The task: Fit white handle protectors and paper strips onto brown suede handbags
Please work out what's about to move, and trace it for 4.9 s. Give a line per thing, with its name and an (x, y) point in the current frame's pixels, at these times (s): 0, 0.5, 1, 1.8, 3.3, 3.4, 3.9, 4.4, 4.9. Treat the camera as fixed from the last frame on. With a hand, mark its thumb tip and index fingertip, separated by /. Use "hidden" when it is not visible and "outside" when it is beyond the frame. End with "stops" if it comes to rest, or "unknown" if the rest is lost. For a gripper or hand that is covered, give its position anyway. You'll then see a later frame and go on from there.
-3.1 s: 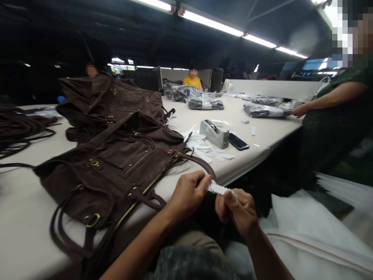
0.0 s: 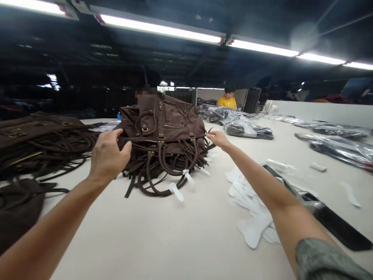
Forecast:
left hand: (131, 142)/(123, 129) (176, 207)/(174, 192) (168, 229)/(169, 219) (169, 238)/(168, 230) (182, 252)/(187, 248) (183, 251)/(187, 249) (171, 228)/(173, 227) (172, 222)/(169, 223) (168, 228)/(171, 224)
right hand: (207, 134)/(207, 135) outside (234, 204)/(229, 199) (275, 229)/(271, 223) (256, 229)/(250, 220) (256, 229)/(251, 222) (259, 227)/(251, 223) (259, 220)/(252, 217) (261, 219)/(255, 215)

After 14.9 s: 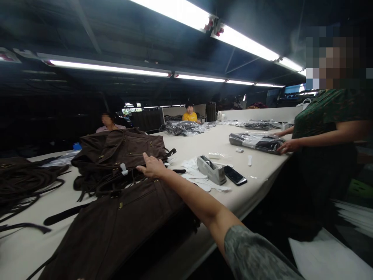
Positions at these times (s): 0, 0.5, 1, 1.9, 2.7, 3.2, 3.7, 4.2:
brown suede handbag: (122, 229) (125, 229) (132, 227) (122, 235) (134, 213) (131, 220) (141, 230) (141, 230)
right hand: (135, 168)/(144, 154) (136, 219)/(140, 209) (151, 219)/(145, 219) outside (145, 219)/(146, 215) (146, 217)/(144, 216) (149, 215)/(143, 216) (149, 217)/(142, 221)

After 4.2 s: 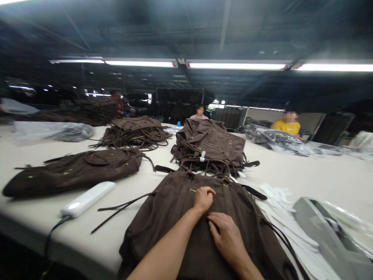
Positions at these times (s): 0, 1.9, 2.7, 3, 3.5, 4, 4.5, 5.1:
brown suede handbag: (201, 226) (203, 218) (189, 231) (178, 223) (178, 232) (178, 220) (180, 234) (177, 234)
left hand: (216, 191)/(214, 193) (259, 252)/(253, 239) (243, 233)/(245, 220) (243, 246)/(247, 236) (239, 261)/(244, 235) (237, 259)/(244, 235) (246, 259)/(248, 234) (256, 261)/(251, 233)
right hand: (213, 222)/(205, 220) outside unknown

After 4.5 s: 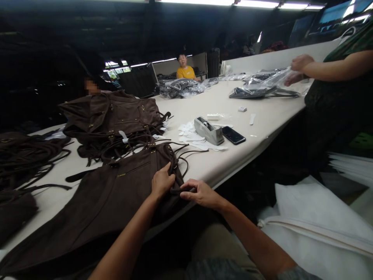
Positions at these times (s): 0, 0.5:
right hand: (178, 192)/(179, 191) (178, 192)/(185, 198)

